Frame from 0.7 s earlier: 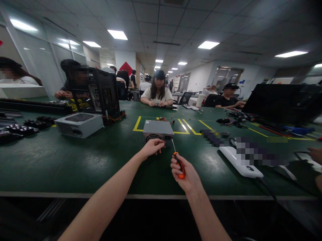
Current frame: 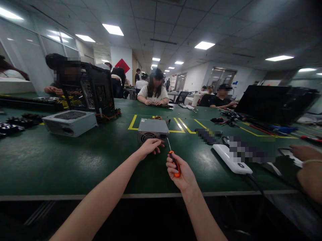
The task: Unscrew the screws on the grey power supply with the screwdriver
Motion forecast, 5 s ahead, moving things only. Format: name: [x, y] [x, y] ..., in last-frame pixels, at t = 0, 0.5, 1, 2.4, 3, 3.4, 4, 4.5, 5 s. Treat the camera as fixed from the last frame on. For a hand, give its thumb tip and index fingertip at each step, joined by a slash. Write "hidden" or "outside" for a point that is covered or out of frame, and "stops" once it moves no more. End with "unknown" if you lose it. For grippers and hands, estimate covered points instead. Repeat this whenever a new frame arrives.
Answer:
orange and black screwdriver: [172, 155] [172, 156] [172, 155] [171, 147] [170, 151] [171, 150] [174, 148] [171, 150] [174, 146]
left hand: [162, 142]/[165, 143] [166, 138]/[170, 139] [167, 139]/[170, 141] [153, 135]/[154, 131] [153, 136]/[154, 131] [153, 135]/[154, 131] [153, 136]/[153, 131] [153, 138]/[154, 131] [156, 141]/[155, 131]
right hand: [172, 155]/[171, 155] [173, 155]/[172, 154] [172, 154]/[172, 154] [171, 151]/[171, 146] [171, 157]/[170, 151] [173, 156]/[173, 150] [175, 153]/[176, 146] [174, 156]/[173, 149] [176, 152]/[175, 147]

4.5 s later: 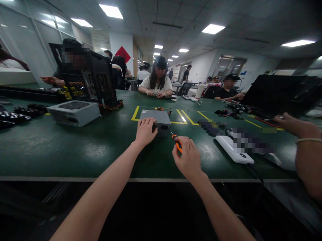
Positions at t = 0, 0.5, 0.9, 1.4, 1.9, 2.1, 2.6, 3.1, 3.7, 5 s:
right hand: [178, 144]/[177, 138] [180, 141]/[180, 136] [180, 140]/[183, 134] [178, 141]/[178, 135] [176, 140]/[176, 135] [174, 141]/[174, 137] [176, 141]/[176, 136] stops

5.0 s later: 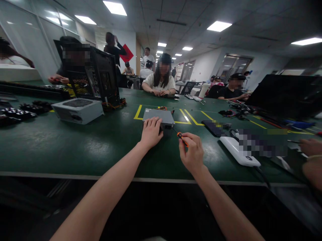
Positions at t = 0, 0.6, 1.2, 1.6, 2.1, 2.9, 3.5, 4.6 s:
left hand: [161, 131]/[162, 120] [161, 132]/[162, 121] [162, 131]/[163, 120] [162, 131]/[162, 120] [161, 131]/[162, 120] [161, 131]/[162, 120] [161, 131]/[162, 120] [166, 135]/[170, 128]
right hand: [182, 142]/[182, 138] [179, 143]/[180, 140] [180, 143]/[182, 140] [185, 141]/[183, 135] [181, 143]/[180, 137] [183, 144]/[179, 134] [186, 141]/[188, 132] [182, 140]/[181, 133]

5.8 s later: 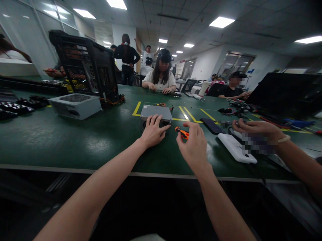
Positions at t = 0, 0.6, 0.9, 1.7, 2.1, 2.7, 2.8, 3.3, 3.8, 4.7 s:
orange and black screwdriver: [179, 131] [180, 129] [181, 130] [181, 131] [180, 130] [185, 117] [185, 120] [183, 123] [189, 135] [190, 150]
left hand: [165, 132]/[170, 126] [166, 132]/[171, 125] [165, 132]/[171, 125] [165, 132]/[171, 126] [165, 132]/[171, 125] [165, 131]/[171, 126] [164, 130]/[171, 125] [144, 120]/[147, 120] [135, 134]/[137, 134] [172, 126]/[171, 119]
right hand: [181, 133]/[183, 124] [184, 129]/[183, 123] [182, 130]/[182, 122] [181, 130]/[181, 122] [182, 134]/[180, 128] [190, 119]/[188, 117] [188, 120]/[185, 119] [188, 124]/[185, 124] [195, 137]/[192, 136] [195, 159]/[194, 151]

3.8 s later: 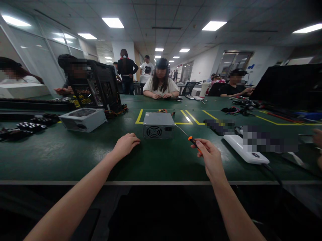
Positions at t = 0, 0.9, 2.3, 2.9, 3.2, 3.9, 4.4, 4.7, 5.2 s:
orange and black screwdriver: [192, 140] [193, 155] [183, 149] [181, 147] [180, 147] [179, 146] [180, 145] [183, 140] [182, 129]
left hand: [138, 142]/[140, 142] [173, 132]/[171, 125] [172, 136]/[172, 135] [173, 137]/[175, 134] [173, 136]/[174, 132] [172, 135]/[173, 131] [172, 137]/[173, 133] [172, 138]/[173, 131] [173, 135]/[177, 132]
right hand: [197, 141]/[195, 140] [199, 164]/[197, 156] [188, 151]/[186, 149] [185, 150]/[182, 147] [184, 150]/[182, 147] [183, 150]/[181, 147] [184, 145]/[182, 144] [185, 144]/[188, 139] [184, 133]/[188, 124]

